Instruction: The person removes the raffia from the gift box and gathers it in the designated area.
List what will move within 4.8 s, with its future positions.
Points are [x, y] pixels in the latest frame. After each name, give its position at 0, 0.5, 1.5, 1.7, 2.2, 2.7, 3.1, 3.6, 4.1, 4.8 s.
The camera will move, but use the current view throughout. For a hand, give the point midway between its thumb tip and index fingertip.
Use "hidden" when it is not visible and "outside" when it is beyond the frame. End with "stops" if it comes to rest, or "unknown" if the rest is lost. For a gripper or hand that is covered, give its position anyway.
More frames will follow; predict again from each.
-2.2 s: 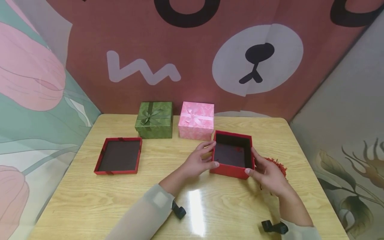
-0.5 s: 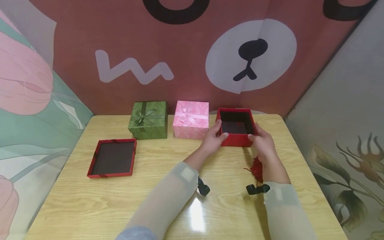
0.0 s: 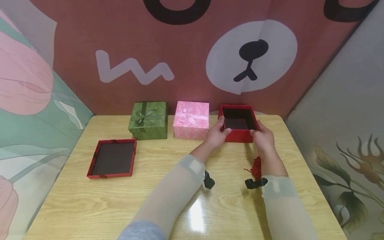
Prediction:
left hand: [229, 122] [230, 120] [226, 115] [221, 114] [210, 110] [193, 109] [184, 112] [180, 118] [182, 121] [182, 125]
right hand: [257, 124] [259, 123] [249, 116] [241, 116] [227, 115] [215, 118] [210, 120] [207, 121] [208, 122] [208, 126]

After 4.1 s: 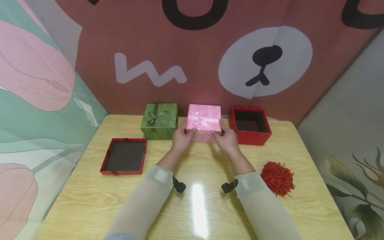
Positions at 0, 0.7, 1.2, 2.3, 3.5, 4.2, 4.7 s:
pink gift box base: [203, 137] [203, 140] [203, 147] [201, 173] stops
pink box lid with ribbon bow: [203, 118] [203, 122] [204, 128] [202, 150] [205, 148] [206, 146] [204, 140]
left hand: [192, 123] [192, 127] [192, 135] [188, 160] [191, 158] [190, 154] [186, 148]
right hand: [218, 124] [218, 129] [218, 137] [219, 162] [222, 160] [223, 156] [223, 149]

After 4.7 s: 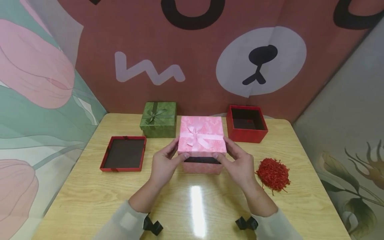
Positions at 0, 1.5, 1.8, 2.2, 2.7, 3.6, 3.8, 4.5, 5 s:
pink box lid with ribbon bow: [202, 135] [185, 129] [181, 131] [171, 134] [156, 138] [132, 153] [128, 156] [109, 170] [97, 182]
left hand: [185, 145] [168, 141] [163, 142] [154, 147] [137, 151] [113, 166] [109, 170] [87, 184] [74, 195]
right hand: [220, 145] [210, 143] [205, 145] [195, 149] [179, 153] [154, 165] [150, 168] [131, 180] [120, 194]

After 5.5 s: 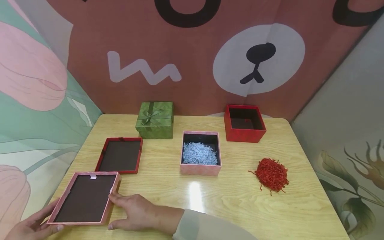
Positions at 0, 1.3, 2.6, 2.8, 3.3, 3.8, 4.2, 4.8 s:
right hand: [109, 211] [119, 197] [158, 174] [166, 172] [185, 159] [197, 149] [196, 148] [193, 148]

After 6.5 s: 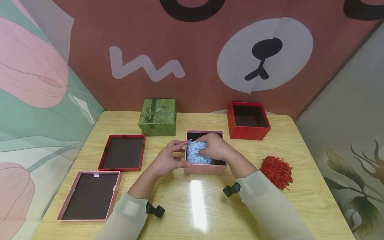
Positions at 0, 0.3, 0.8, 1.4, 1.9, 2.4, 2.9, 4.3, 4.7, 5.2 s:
light blue raffia clump: [197, 152] [202, 151] [209, 148] [231, 143] [245, 147] [252, 156] [253, 160] [259, 156] stops
right hand: [197, 149] [201, 145] [209, 139] [232, 133] [247, 138] [255, 147] [254, 151] [224, 158] [222, 158] [222, 156]

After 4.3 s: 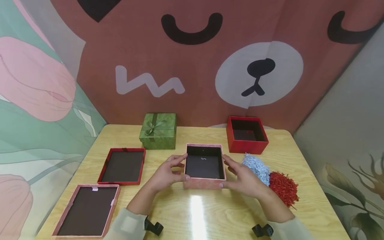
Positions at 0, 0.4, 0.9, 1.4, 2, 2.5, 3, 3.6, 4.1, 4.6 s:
pink gift box base: [205, 166] [205, 166] [204, 166] [205, 161] [205, 151] [204, 143] [205, 136] [206, 133] stops
left hand: [189, 166] [189, 165] [190, 166] [191, 161] [192, 151] [192, 143] [193, 134] [194, 130] [194, 129] [190, 128]
right hand: [222, 170] [221, 170] [220, 168] [220, 162] [219, 151] [219, 142] [220, 135] [221, 132] [221, 129] [213, 126]

